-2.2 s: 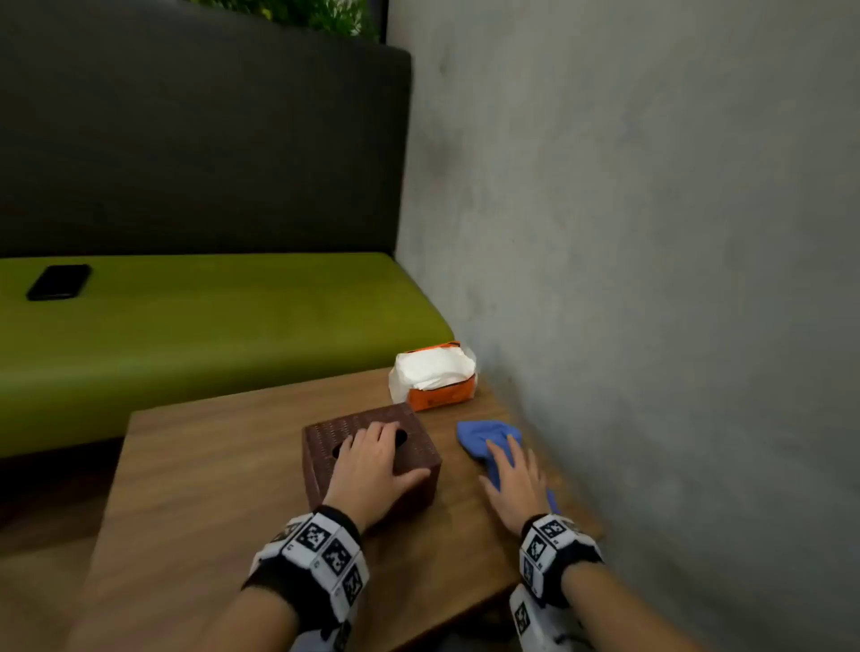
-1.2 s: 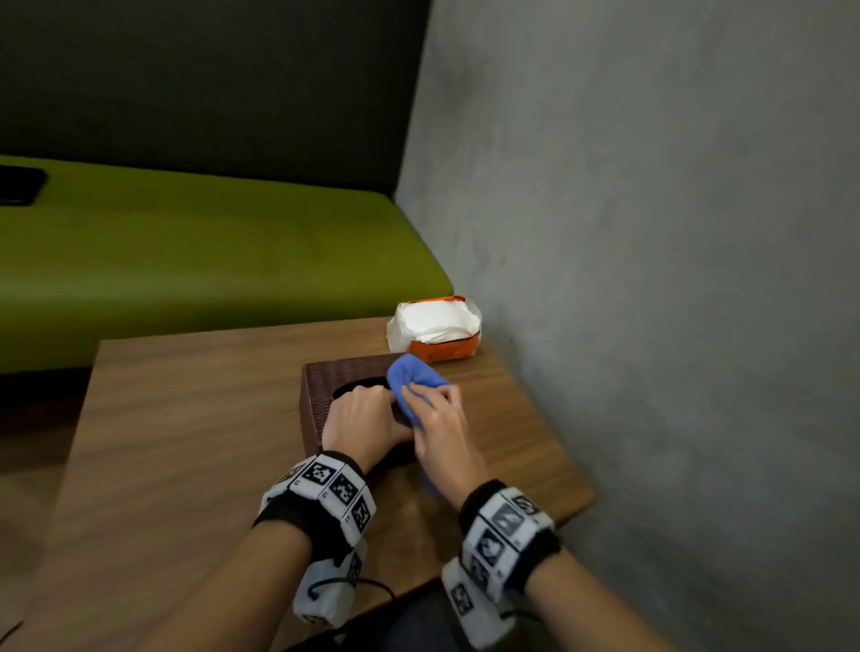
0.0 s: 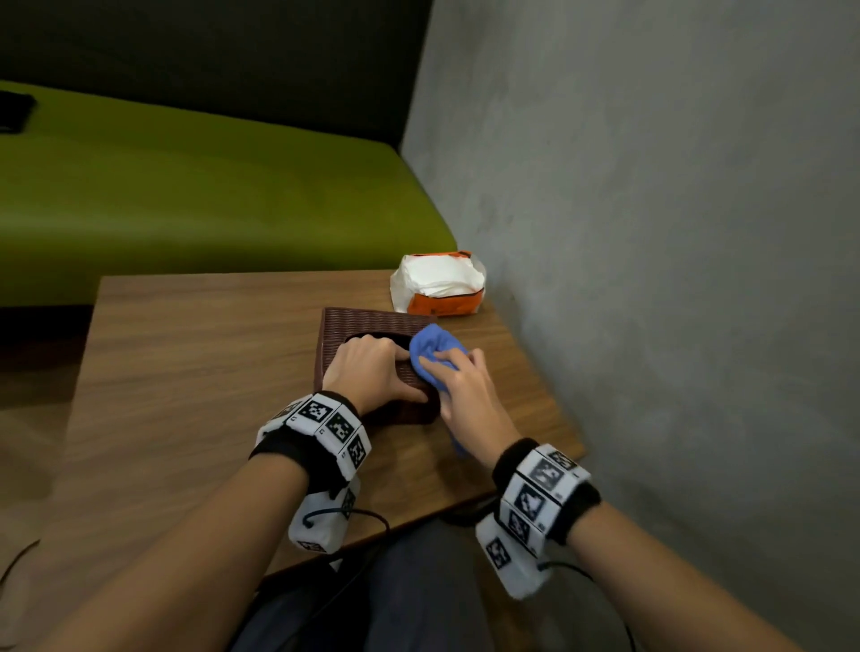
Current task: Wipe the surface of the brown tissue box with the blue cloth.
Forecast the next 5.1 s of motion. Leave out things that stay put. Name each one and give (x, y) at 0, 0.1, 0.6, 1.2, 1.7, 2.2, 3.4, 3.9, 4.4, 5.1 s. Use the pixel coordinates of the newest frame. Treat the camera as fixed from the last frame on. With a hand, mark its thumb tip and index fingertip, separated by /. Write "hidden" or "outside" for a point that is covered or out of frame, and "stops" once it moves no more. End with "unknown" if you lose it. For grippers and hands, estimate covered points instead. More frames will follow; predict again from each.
brown woven tissue box: (378, 355) (377, 357) (407, 365) (398, 355) (384, 349) (388, 351) (399, 350) (400, 358) (396, 353) (401, 362)
blue cloth: (434, 352) (434, 339) (471, 343) (458, 351) (440, 361) (447, 359) (429, 374) (474, 364) (438, 354) (439, 361)
left hand: (435, 391)/(418, 362) (433, 395)/(417, 352) (413, 402)/(420, 356) (442, 399)/(440, 356) (428, 398)/(428, 363) (428, 402)/(428, 363) (423, 371)/(417, 367) (430, 390)/(421, 347) (431, 383)/(430, 355) (413, 400)/(422, 356)
right hand: (446, 381)/(422, 351) (449, 364)/(425, 337) (481, 349)/(459, 325) (463, 362)/(448, 341) (445, 382)/(425, 358) (466, 388)/(436, 363) (429, 396)/(414, 365) (485, 382)/(463, 352) (437, 373)/(421, 342) (449, 391)/(426, 361)

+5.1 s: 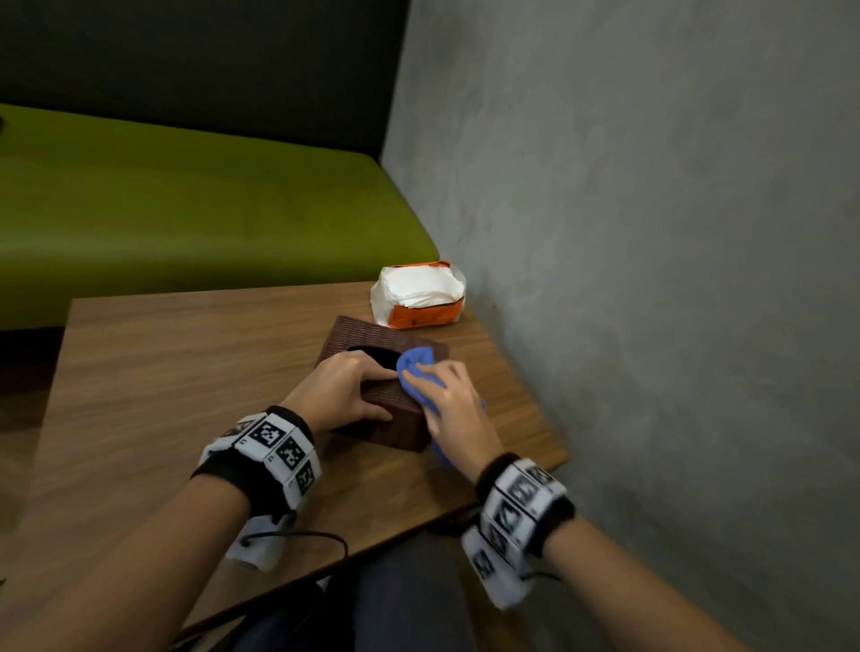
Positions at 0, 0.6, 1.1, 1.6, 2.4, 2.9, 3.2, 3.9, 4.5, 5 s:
brown woven tissue box: (382, 376) (380, 365) (376, 363) (383, 371) (381, 357) (398, 376) (400, 382) (415, 384) stops
blue cloth: (419, 374) (433, 401) (434, 366) (435, 394) (421, 347) (458, 348) (448, 342) (465, 344) (408, 352) (412, 366)
left hand: (394, 414)/(402, 369) (428, 407)/(420, 394) (425, 409)/(421, 376) (419, 421)/(424, 387) (394, 403)/(393, 363) (395, 361)/(394, 335) (402, 341)/(400, 334) (422, 401)/(387, 332) (423, 395)/(393, 338) (418, 400)/(390, 333)
right hand: (430, 403)/(406, 374) (446, 426)/(420, 397) (438, 389)/(421, 360) (445, 423)/(424, 391) (426, 368)/(407, 350) (463, 349)/(450, 320) (449, 353)/(436, 324) (475, 352)/(452, 341) (396, 369)/(377, 348) (423, 387)/(398, 360)

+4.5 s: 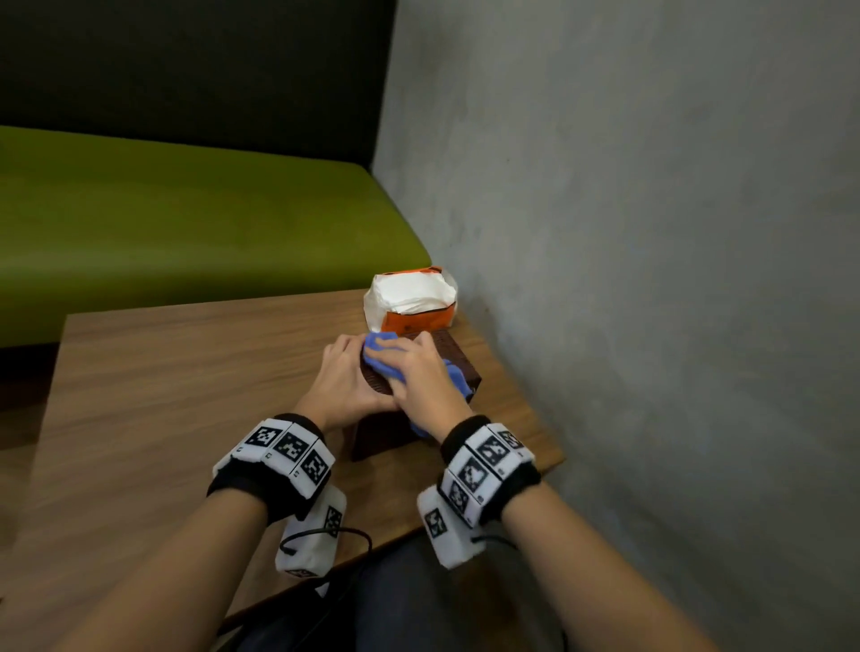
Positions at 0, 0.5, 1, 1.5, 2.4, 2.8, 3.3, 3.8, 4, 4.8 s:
brown woven tissue box: (410, 387) (406, 386) (402, 389) (434, 366) (421, 375) (421, 374) (417, 373) (416, 375) (412, 380) (399, 365)
blue cloth: (398, 358) (402, 371) (441, 369) (490, 378) (468, 346) (467, 345) (461, 339) (446, 332) (421, 345) (487, 380)
left hand: (412, 399)/(383, 344) (407, 404)/(380, 339) (405, 408)/(373, 340) (462, 378)/(421, 286) (440, 378)/(407, 309) (439, 375)/(404, 307) (436, 377)/(403, 309) (435, 376)/(403, 309) (426, 377)/(399, 309) (458, 374)/(439, 293)
right hand: (386, 374)/(367, 354) (414, 391)/(388, 365) (448, 387)/(426, 359) (490, 340)/(479, 321) (465, 339)/(444, 327) (468, 347)/(444, 332) (459, 337)/(440, 330) (428, 322)/(415, 326) (426, 361)/(400, 343) (485, 337)/(467, 318)

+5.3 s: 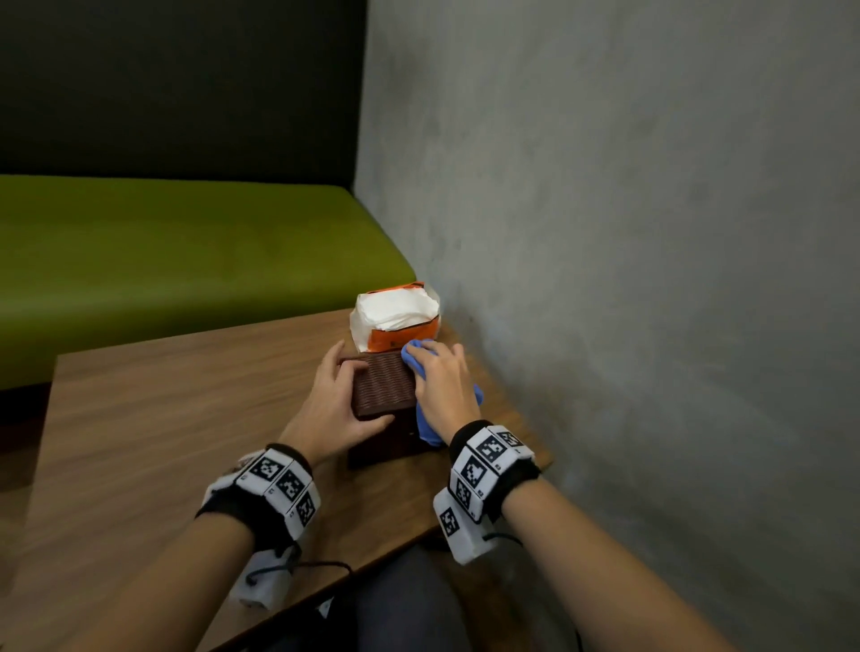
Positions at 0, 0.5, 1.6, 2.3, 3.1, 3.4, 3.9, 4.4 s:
brown woven tissue box: (391, 401) (401, 398) (400, 401) (397, 397) (375, 401) (415, 374) (411, 386) (414, 388)
blue cloth: (423, 379) (444, 372) (392, 373) (445, 372) (468, 408) (464, 367) (448, 353) (458, 354)
left hand: (399, 420)/(367, 364) (408, 419)/(369, 356) (395, 417)/(359, 365) (391, 418)/(361, 353) (437, 413)/(412, 337) (432, 380)/(382, 310) (437, 392)/(393, 327) (434, 400)/(395, 333)
right hand: (424, 367)/(409, 347) (448, 378)/(430, 361) (383, 394)/(365, 369) (448, 379)/(429, 366) (464, 379)/(440, 356) (462, 334)/(448, 313) (450, 352)/(432, 338) (456, 360)/(436, 354)

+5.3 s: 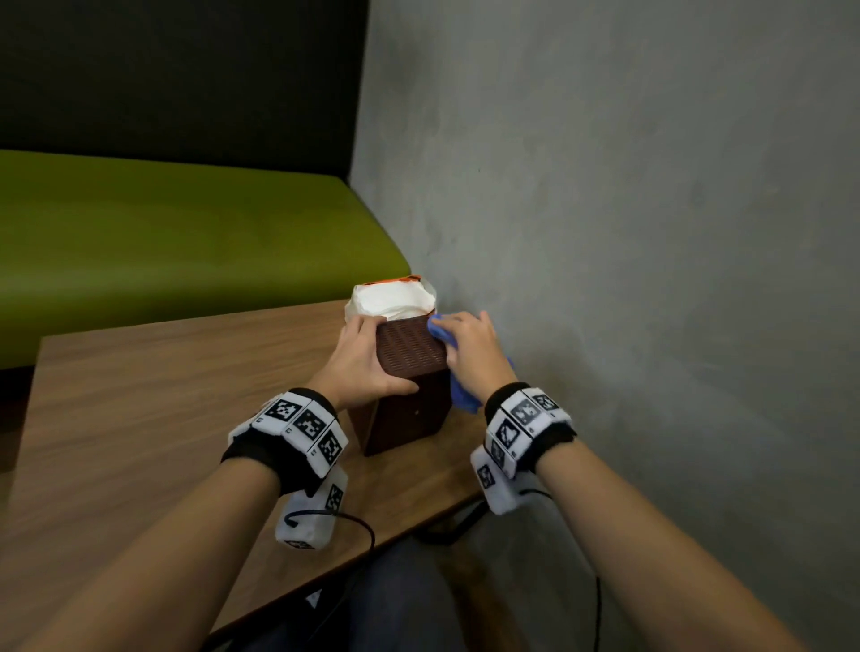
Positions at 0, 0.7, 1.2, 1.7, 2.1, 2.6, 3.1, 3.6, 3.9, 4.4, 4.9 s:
brown woven tissue box: (406, 379) (402, 386) (402, 379) (374, 376) (365, 399) (380, 404) (380, 400) (384, 399) (388, 392) (403, 392) (399, 388)
blue cloth: (451, 352) (407, 355) (454, 391) (426, 392) (400, 373) (388, 362) (411, 357) (421, 357) (397, 399) (441, 384) (449, 357)
left hand: (426, 392)/(388, 322) (404, 386)/(376, 322) (407, 389)/(371, 320) (357, 339)/(317, 374) (333, 373)/(297, 369) (377, 400)/(349, 364) (388, 432)/(333, 347) (387, 432)/(344, 353) (380, 425)/(340, 348) (395, 436)/(358, 350) (388, 434)/(356, 348)
right hand: (451, 345)/(434, 335) (401, 371)/(375, 350) (463, 344)/(448, 335) (423, 373)/(413, 351) (398, 386)/(382, 359) (364, 367)/(346, 345) (409, 372)/(396, 347) (416, 367)/(398, 349) (410, 414)/(379, 386) (446, 404)/(423, 375) (442, 366)/(434, 349)

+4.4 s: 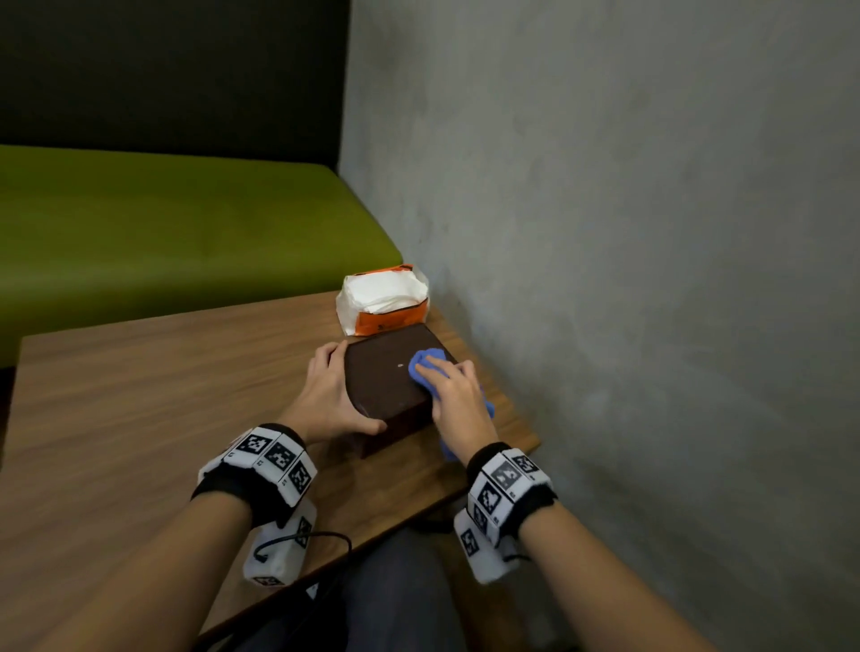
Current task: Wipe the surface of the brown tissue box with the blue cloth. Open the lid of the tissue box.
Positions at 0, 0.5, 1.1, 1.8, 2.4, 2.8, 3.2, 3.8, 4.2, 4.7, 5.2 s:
brown woven tissue box: (396, 382) (392, 378) (386, 390) (384, 389) (375, 371) (366, 363) (359, 382) (362, 381) (364, 382) (371, 381) (367, 365)
blue cloth: (433, 372) (439, 343) (424, 358) (474, 377) (458, 386) stops
left hand: (388, 427)/(349, 341) (382, 424)/(347, 339) (377, 435)/(337, 331) (363, 432)/(321, 324) (309, 315)/(313, 336) (352, 381)/(312, 333) (350, 426)/(342, 396) (354, 414)/(332, 326) (348, 440)/(304, 323) (351, 450)/(301, 326) (329, 464)/(299, 343)
right hand: (440, 393)/(417, 364) (435, 355)/(427, 337) (438, 376)/(422, 348) (478, 371)/(468, 349) (423, 306)/(410, 324) (402, 336)/(425, 304) (390, 408)/(401, 368) (346, 404)/(355, 374) (340, 419)/(360, 376) (346, 407)/(372, 378) (364, 374)/(392, 366)

